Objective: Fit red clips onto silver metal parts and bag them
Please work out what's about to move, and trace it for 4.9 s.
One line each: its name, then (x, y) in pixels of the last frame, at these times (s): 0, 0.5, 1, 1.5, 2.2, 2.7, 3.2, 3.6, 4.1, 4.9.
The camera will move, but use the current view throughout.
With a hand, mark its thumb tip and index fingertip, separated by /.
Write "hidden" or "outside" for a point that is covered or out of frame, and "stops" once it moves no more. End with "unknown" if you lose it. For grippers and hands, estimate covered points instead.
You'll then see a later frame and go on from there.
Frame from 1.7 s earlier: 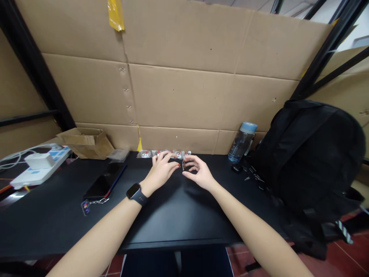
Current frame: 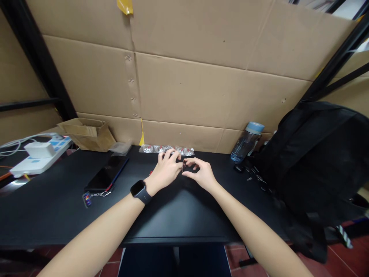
round silver metal disc: (183, 166) (189, 162) (188, 163) (189, 162) (188, 163) (189, 165) (189, 174) (187, 177) (194, 179) (194, 179)
small red clip: (182, 165) (184, 165) (185, 164) (186, 162) (187, 165) (188, 165) (191, 172) (191, 175) (195, 176) (195, 176)
left hand: (181, 168)/(182, 169) (184, 165)/(184, 162) (184, 164)/(184, 164) (184, 161)/(185, 162) (185, 164)/(186, 165) (186, 164)/(186, 165) (187, 168)/(186, 164) (188, 181)/(188, 175) (163, 163)/(162, 163) (168, 168)/(167, 169)
right hand: (183, 174)/(186, 166) (189, 169)/(192, 159) (188, 172)/(191, 161) (189, 172)/(191, 160) (188, 173)/(191, 164) (189, 167)/(187, 168) (191, 172)/(191, 173) (193, 172)/(191, 173) (198, 171)/(198, 173) (207, 174)/(204, 168)

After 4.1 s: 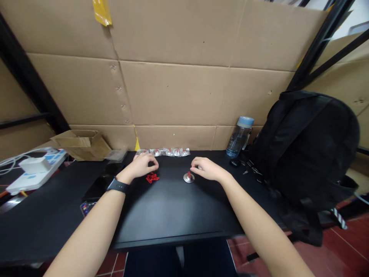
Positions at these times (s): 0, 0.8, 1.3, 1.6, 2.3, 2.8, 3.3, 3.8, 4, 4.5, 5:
round silver metal disc: hidden (202, 167) (201, 163) (186, 161) (180, 163) (182, 164) (183, 167) (180, 176) (179, 177) (178, 176) (176, 176)
small red clip: hidden (161, 169) (174, 167) (181, 165) (179, 164) (181, 164) (180, 169) (183, 173) (182, 174) (179, 171) (176, 172)
left hand: (158, 165)/(158, 165) (163, 170)/(162, 171) (174, 167)/(176, 162) (181, 165)/(181, 166) (178, 164)/(180, 165) (179, 163)/(181, 164) (179, 160)/(182, 162) (183, 180)/(185, 172) (181, 179)/(184, 172) (178, 172)/(179, 173) (175, 173)/(179, 173)
right hand: (193, 170)/(193, 171) (203, 171)/(199, 166) (202, 168)/(198, 159) (188, 167)/(186, 156) (180, 171)/(183, 161) (183, 165)/(182, 167) (184, 169)/(185, 171) (187, 173)/(187, 174) (185, 173)/(184, 175) (185, 171)/(183, 170) (192, 174)/(189, 175)

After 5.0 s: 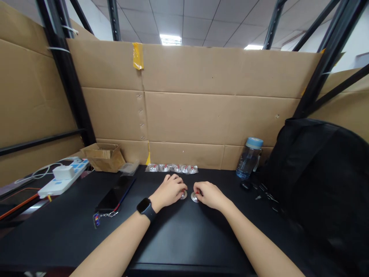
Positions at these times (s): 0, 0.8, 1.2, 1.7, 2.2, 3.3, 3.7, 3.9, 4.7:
round silver metal disc: (195, 197) (197, 197) (192, 191) (191, 178) (191, 181) (199, 174) (195, 179) (194, 180) (190, 182)
small red clip: hidden (198, 192) (194, 188) (194, 176) (194, 179) (202, 174) (199, 179) (197, 181) (193, 184)
round silver metal disc: (183, 195) (181, 194) (187, 189) (186, 177) (190, 182) (176, 185) (177, 185) (178, 184) (188, 182)
small red clip: (184, 191) (184, 188) (184, 187) (185, 177) (187, 181) (179, 185) (176, 186) (177, 185) (185, 185)
left hand: (183, 192)/(187, 192) (181, 188)/(180, 190) (183, 186)/(184, 188) (183, 177)/(185, 178) (187, 181)/(188, 182) (175, 182)/(176, 178) (179, 191)/(175, 185) (179, 189)/(177, 183) (190, 191)/(188, 179)
right hand: (200, 195)/(197, 195) (199, 194)/(200, 197) (197, 188)/(197, 192) (196, 178)/(195, 181) (193, 181)/(194, 183) (201, 176)/(202, 166) (194, 183)/(194, 172) (193, 187)/(192, 176) (189, 190)/(191, 178)

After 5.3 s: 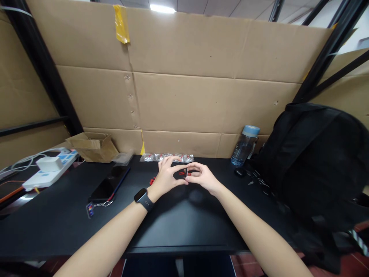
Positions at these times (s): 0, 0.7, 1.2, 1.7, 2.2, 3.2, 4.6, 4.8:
round silver metal disc: (187, 173) (189, 170) (188, 170) (196, 164) (200, 165) (201, 184) (191, 182) (190, 182)
small red clip: (190, 174) (192, 172) (192, 171) (197, 168) (203, 165) (204, 182) hidden hidden
round silver metal disc: (186, 173) (188, 171) (188, 170) (195, 164) (199, 165) (200, 184) (191, 183) (189, 182)
small red clip: (182, 173) (184, 171) (184, 171) (194, 168) hidden hidden hidden hidden
small clear plastic bag: hidden (128, 157) (127, 158) (169, 161) (194, 177) (190, 179) (191, 183) (190, 182)
left hand: (187, 182)/(187, 166) (124, 159)/(122, 155) (126, 160)/(125, 155) (174, 170)/(178, 166) (188, 191)/(194, 179) (190, 199)/(198, 192) (187, 195)/(192, 194) (180, 185)/(188, 182)
right hand: (186, 179)/(187, 168) (189, 177)/(188, 165) (190, 176)/(188, 165) (196, 166)/(194, 156) (196, 169)/(193, 159) (204, 193)/(203, 187) (191, 179)/(193, 172) (196, 178)/(194, 174)

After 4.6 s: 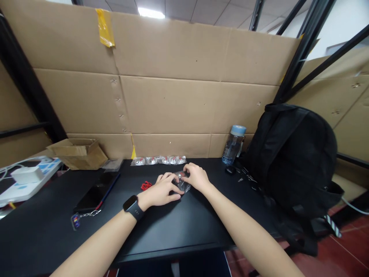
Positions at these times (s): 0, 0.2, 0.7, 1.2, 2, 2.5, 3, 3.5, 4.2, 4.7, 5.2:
round silver metal disc: (183, 183) (182, 183) (180, 172) (179, 177) (176, 178) (152, 157) hidden hidden hidden hidden hidden
round silver metal disc: (183, 184) (181, 184) (179, 173) (178, 177) (175, 178) (152, 157) hidden hidden hidden hidden hidden
small clear plastic bag: (183, 184) (182, 184) (180, 172) (179, 177) (176, 178) (151, 157) (143, 161) stops
small red clip: hidden hidden hidden hidden hidden hidden hidden hidden (149, 184) (150, 177) (150, 176)
left hand: (179, 197)/(184, 195) (172, 187)/(180, 183) (174, 176)/(172, 177) (171, 179)/(170, 172) (177, 184)/(175, 181) (148, 159)/(147, 159) (142, 161)/(138, 159) (149, 180)/(151, 179) (148, 181)/(148, 183) (147, 176)/(147, 179) (146, 176)/(146, 178)
right hand: (183, 180)/(185, 173) (188, 178)/(185, 175) (187, 176)/(187, 177) (186, 177)/(185, 170) (183, 176)/(180, 178) (186, 171)/(186, 170) (190, 171)/(188, 169) (200, 180)/(195, 172) (197, 177)/(194, 172) (193, 176)/(191, 171) (191, 177)/(190, 170)

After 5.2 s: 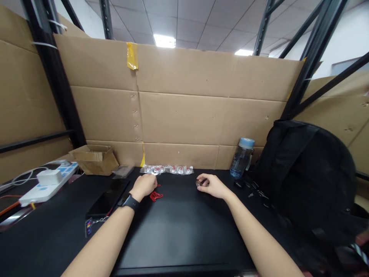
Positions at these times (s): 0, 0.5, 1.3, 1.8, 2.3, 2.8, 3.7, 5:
round silver metal disc: (199, 183) (193, 182) (184, 182) (185, 182) (184, 182) (184, 188) (189, 198) (189, 198)
small red clip: (158, 185) (175, 175) (182, 182) (182, 184) (183, 184) (186, 188) (191, 195) (191, 195)
small red clip: hidden hidden hidden hidden hidden hidden (156, 194) (179, 186)
left hand: (154, 185)/(154, 187) (173, 176)/(176, 174) (181, 182)/(183, 183) (181, 183)/(183, 185) (181, 182)/(183, 183) (182, 179)/(184, 179) (158, 194)/(157, 195) (179, 185)/(179, 187)
right hand: (199, 188)/(197, 181) (193, 188)/(192, 177) (184, 190)/(185, 177) (184, 191)/(184, 177) (185, 187)/(187, 180) (187, 188)/(188, 191) (205, 192)/(200, 185) (208, 189)/(204, 182)

